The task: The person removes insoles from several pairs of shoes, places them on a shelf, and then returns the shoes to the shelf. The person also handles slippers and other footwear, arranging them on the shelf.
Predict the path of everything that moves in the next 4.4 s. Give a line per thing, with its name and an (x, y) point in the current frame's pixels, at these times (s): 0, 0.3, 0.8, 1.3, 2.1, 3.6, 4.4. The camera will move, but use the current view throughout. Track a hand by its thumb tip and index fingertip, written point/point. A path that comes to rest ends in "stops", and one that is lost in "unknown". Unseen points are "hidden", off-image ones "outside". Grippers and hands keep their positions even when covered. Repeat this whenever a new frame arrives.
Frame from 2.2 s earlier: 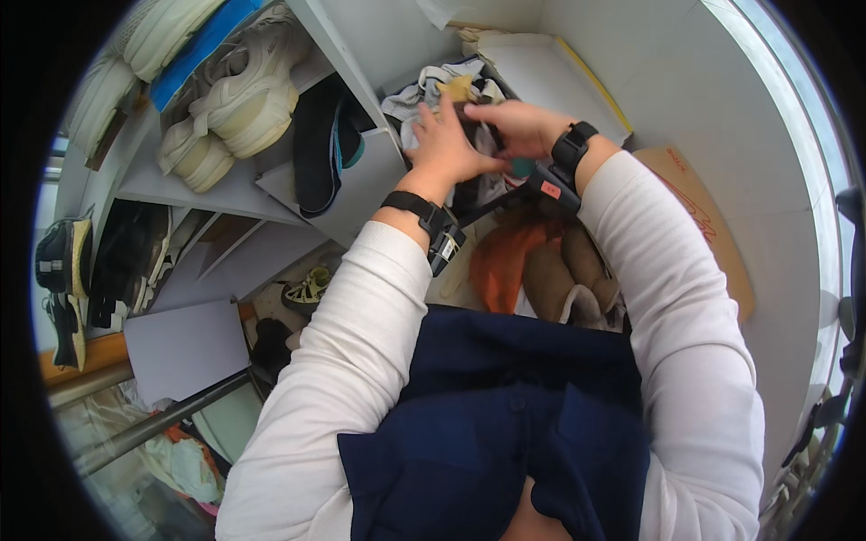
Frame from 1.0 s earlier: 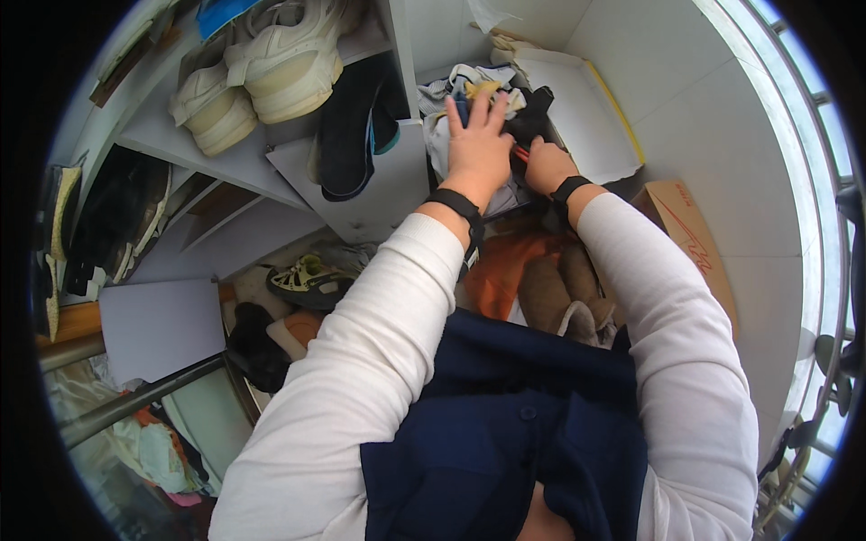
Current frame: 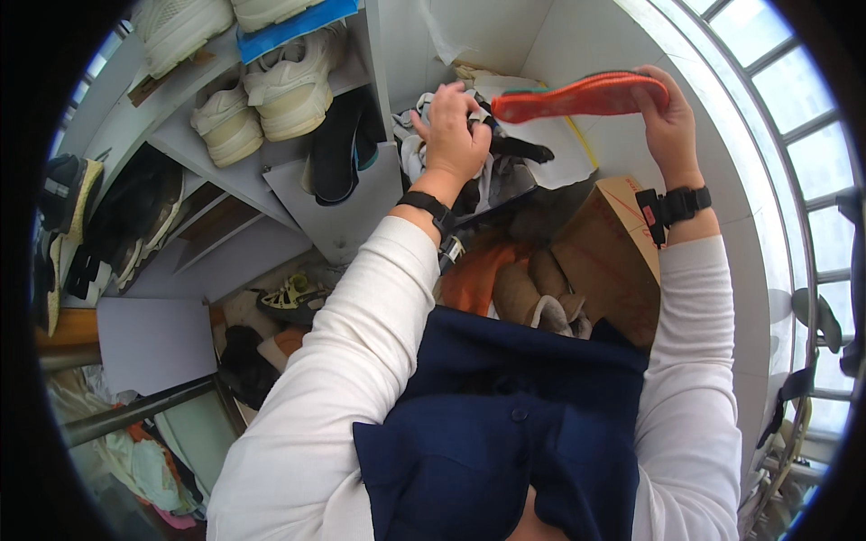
orange and grey insoles: (579, 100) (584, 149) (569, 182) (575, 176) (545, 178) hidden (548, 150)
black insole with green underside: (595, 76) (580, 137) (570, 155) (509, 132) (501, 144) (525, 115) (519, 105)
left hand: (490, 123)/(477, 99) (574, 180)/(566, 160) (564, 195)/(550, 193) (524, 165)/(531, 166) (510, 162)/(504, 151) (483, 149)/(484, 138) (523, 178)/(518, 145)
right hand: (635, 87)/(634, 71) (637, 127)/(636, 103) (565, 172)/(559, 158) (584, 158)/(564, 148) (536, 201)/(530, 165) (530, 129)/(517, 121) (502, 160)/(505, 136)

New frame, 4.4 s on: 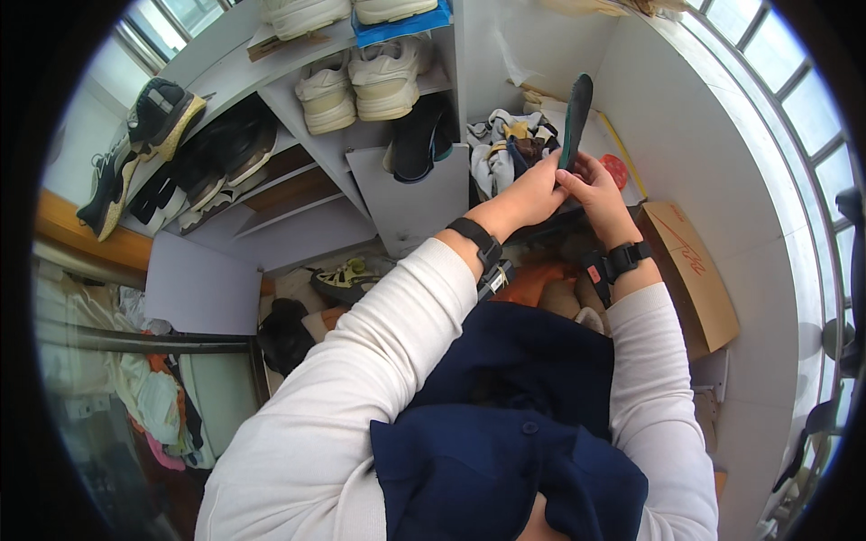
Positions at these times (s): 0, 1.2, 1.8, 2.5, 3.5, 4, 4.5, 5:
black insole with green underside: (575, 124) (459, 128) (482, 141) (522, 164) (512, 134) (600, 160) (605, 213) (621, 135)
black insole with green edge: hidden hidden hidden hidden (458, 153) (520, 137) (569, 205) (585, 206)
stack of black and blue insoles: (419, 138) (402, 133) (361, 142) (361, 151) (391, 133) (383, 142) stops
left hand: (575, 189)/(573, 161) (392, 154)/(398, 129) (372, 166)/(374, 150) (434, 121)/(432, 113) (388, 172)/(386, 152) (509, 138)/(519, 135) (563, 198)/(571, 179) (591, 173)/(594, 179)
right hand: (558, 170)/(563, 152) (459, 142)/(452, 147) (492, 150)/(482, 146) (527, 177)/(539, 147) (493, 166)/(492, 175) (565, 201)/(565, 198) (626, 213)/(611, 178) (608, 188)/(602, 187)

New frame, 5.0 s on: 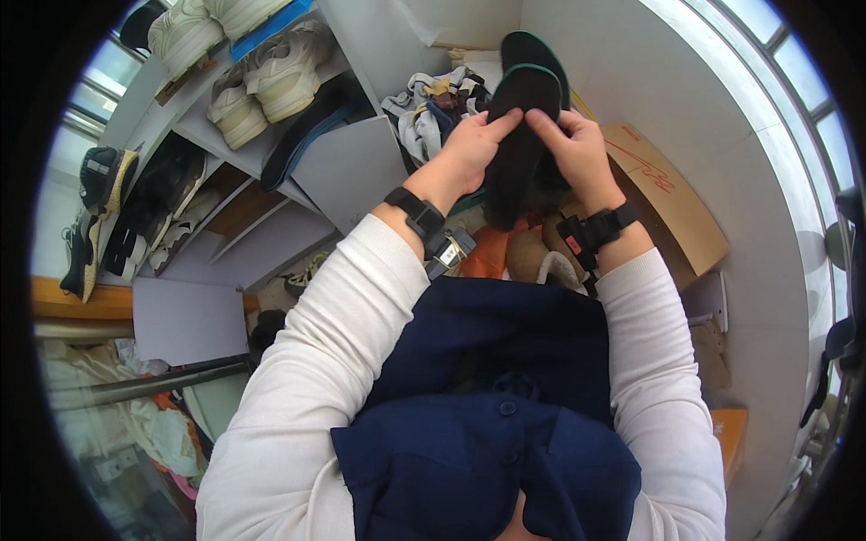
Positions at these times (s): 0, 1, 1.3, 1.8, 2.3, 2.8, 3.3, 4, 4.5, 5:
black insole with green underside: (539, 61) (439, 74) (353, 76) (450, 74) (474, 103) (487, 112) (452, 133) (399, 169) (476, 106) hidden
black insole with green edge: (518, 145) (488, 110) (397, 89) (471, 58) (491, 90) (499, 99) (487, 95) (422, 154) (492, 94) (490, 90)
left hand: (514, 108)/(523, 115) (451, 91)/(468, 91) (378, 93)/(393, 77) (310, 265)/(310, 253) (362, 290)/(346, 267) (355, 292)/(336, 269) (346, 319)/(334, 302) (351, 300)/(331, 274) (347, 302)/(328, 275) (324, 330)/(315, 321)
right hand: (537, 119)/(533, 120) (501, 145)/(493, 96) (405, 156)/(391, 75) (469, 110)/(482, 67) (494, 122)/(502, 91) (492, 129)/(507, 105) (484, 130)/(500, 102) (453, 188)/(437, 147) (483, 127)/(502, 96) (478, 120)/(502, 92)

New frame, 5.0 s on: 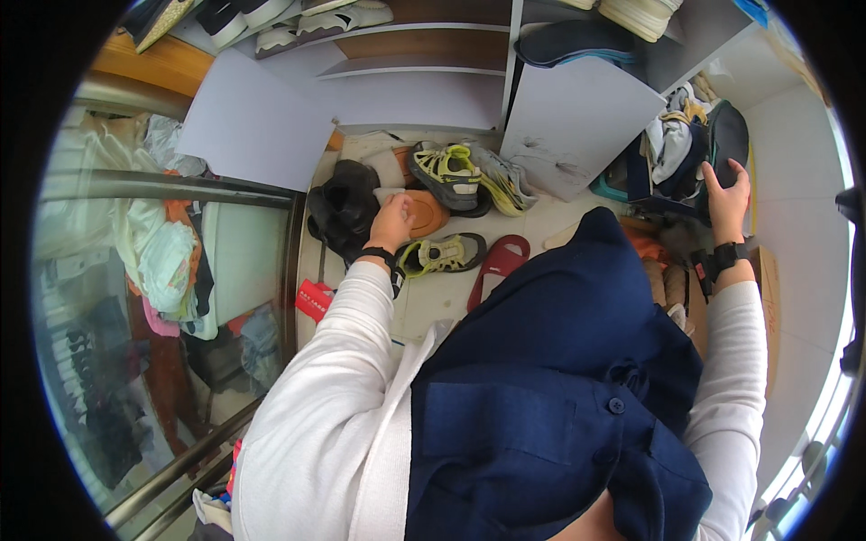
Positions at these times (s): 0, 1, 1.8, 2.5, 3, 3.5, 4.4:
black insole with green underside: hidden hidden (652, 151) (611, 121) (701, 138) (750, 198) (750, 187)
black insole with green edge: (727, 151) (742, 147) (685, 161) (651, 129) (730, 160) (758, 218) (762, 205)
light grey laced sneaker: (499, 179) (499, 179) (509, 175) (552, 120) (665, 125) (743, 180) (766, 148)
left hand: (412, 217)/(409, 202) (475, 237)/(476, 223) (504, 217)/(507, 210) (521, 216)/(519, 218) (596, 210)/(596, 213) (695, 194)/(697, 196) (716, 175)/(715, 176)
right hand: (704, 163)/(730, 159) (713, 160)/(740, 158) (678, 215)/(694, 177) (637, 179)/(650, 140) (701, 198)/(722, 169) (745, 230)/(756, 215) (746, 219)/(755, 205)

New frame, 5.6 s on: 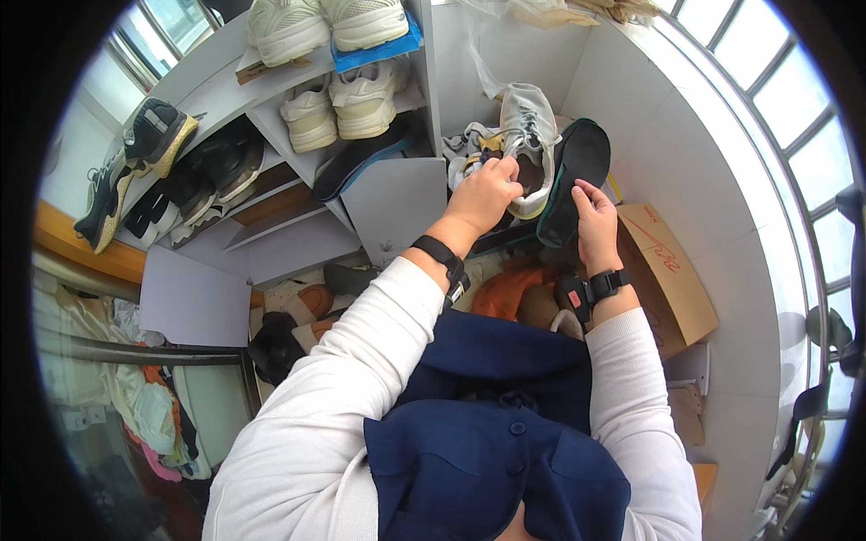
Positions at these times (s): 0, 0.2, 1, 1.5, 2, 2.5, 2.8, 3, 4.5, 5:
black insole with green underside: hidden hidden (511, 136) (461, 161) (460, 157) (543, 158) (537, 181) (530, 172) (541, 142) (541, 142)
black insole with green edge: (575, 179) (576, 184) (541, 135) (486, 152) (475, 146) (561, 150) (554, 174) (547, 159) (598, 209) (576, 213)
light grey laced sneaker: (528, 149) (528, 153) (393, 237) (404, 309) (396, 314) (396, 314) (396, 314) (396, 314) hidden hidden
grey and yellow dark-soled sneaker: (359, 366) (359, 366) (359, 366) (359, 366) (364, 363) (344, 387) (309, 352) (303, 316) (494, 183) (506, 183)
left hand: (509, 194)/(509, 197) (510, 196)/(510, 199) (353, 256)/(356, 255) (387, 321)/(392, 315) (357, 364)/(363, 358) (333, 371)/(339, 366) (288, 348)/(293, 334) (276, 307)/(273, 291) (556, 187)/(556, 170) (567, 193)/(562, 186)
right hand: (574, 186)/(574, 179) (566, 190)/(569, 181) (546, 165)/(538, 145) (496, 173)/(487, 159) (477, 175)/(477, 142) (551, 180)/(559, 147) (549, 195)/(552, 167) (539, 184)/(548, 157) (614, 235)/(614, 185) (574, 233)/(588, 193)

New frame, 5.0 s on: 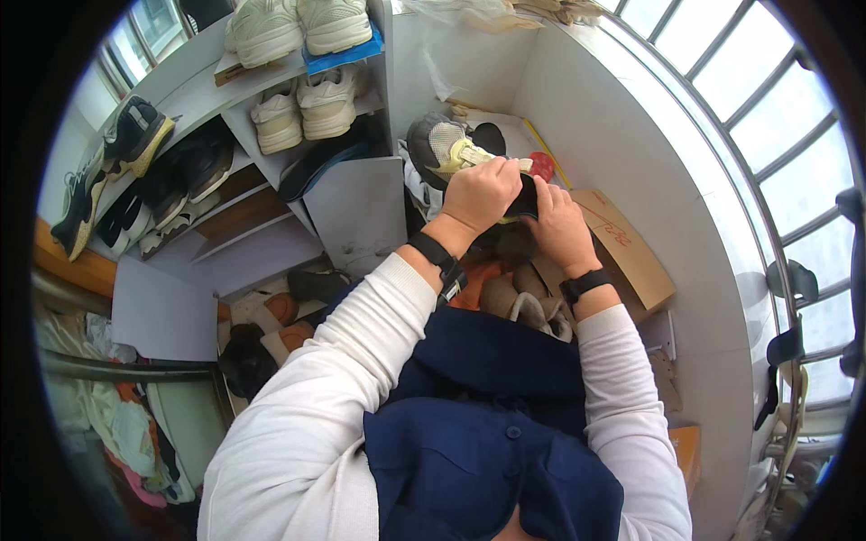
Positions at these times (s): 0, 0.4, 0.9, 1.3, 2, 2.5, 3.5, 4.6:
black insole with green edge: (526, 197) (557, 191) hidden hidden (516, 200) (507, 195) (487, 184) (473, 173)
grey and yellow dark-soled sneaker: (457, 160) (555, 143) (553, 162) (523, 151) (507, 147) (511, 154) (522, 149) (555, 155)
left hand: (516, 178)/(510, 172) (543, 193)/(527, 146) (523, 175)/(508, 144) (496, 156)/(490, 141) (475, 136)/(481, 140) (500, 162)/(494, 154) (439, 128)/(484, 142) (428, 132)/(481, 140)
right hand: (525, 217)/(536, 178) (543, 192)/(552, 174) (521, 194)/(523, 175) (510, 203)/(507, 184) (507, 210)/(509, 198) (503, 203)/(497, 186) (490, 214)/(490, 209) (477, 226)/(479, 212)

